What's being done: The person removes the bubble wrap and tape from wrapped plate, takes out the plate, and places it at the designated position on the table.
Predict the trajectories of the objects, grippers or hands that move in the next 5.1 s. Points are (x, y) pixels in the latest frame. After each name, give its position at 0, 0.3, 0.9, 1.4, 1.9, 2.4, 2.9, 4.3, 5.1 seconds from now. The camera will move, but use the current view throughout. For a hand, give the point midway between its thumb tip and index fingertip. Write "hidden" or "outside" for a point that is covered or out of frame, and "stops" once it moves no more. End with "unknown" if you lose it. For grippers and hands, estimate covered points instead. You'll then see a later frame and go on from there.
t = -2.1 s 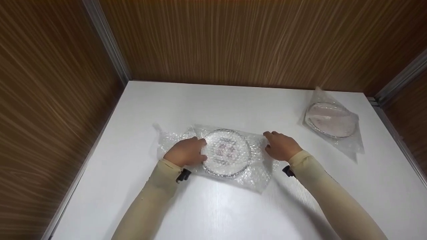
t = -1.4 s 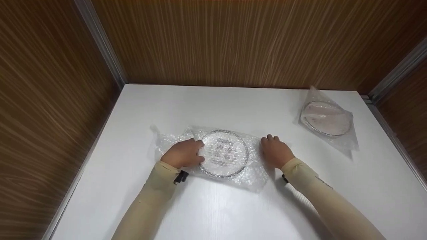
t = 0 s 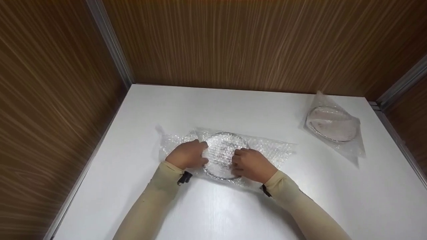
clear bubble wrap sheet: (223, 155) (223, 155) (224, 154) (224, 155) (225, 154) (226, 161) (225, 164) (225, 168) (225, 168)
left hand: (210, 156) (210, 154) (207, 162) (210, 161) (209, 162) (206, 155) (204, 148) (212, 159) (217, 157)
right hand: (237, 167) (239, 167) (240, 166) (243, 165) (244, 162) (243, 160) (249, 152) (259, 150) (263, 151)

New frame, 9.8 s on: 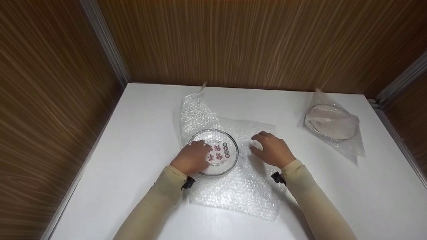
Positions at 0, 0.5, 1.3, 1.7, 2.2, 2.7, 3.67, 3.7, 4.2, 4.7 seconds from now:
left hand: (211, 154) (212, 153) (212, 154) (212, 154) (212, 154) (212, 154) (243, 158) (243, 158) (232, 146) (225, 168)
right hand: (255, 141) (257, 154) (258, 157) (257, 156) (256, 156) (257, 159) (258, 156) (258, 156) (256, 158) (254, 157)

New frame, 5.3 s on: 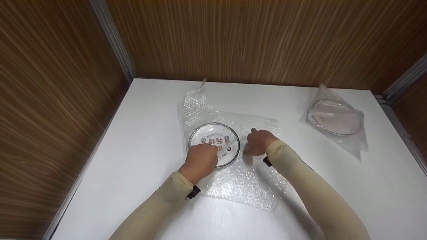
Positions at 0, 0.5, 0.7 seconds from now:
left hand: (217, 157) (212, 152) (210, 150)

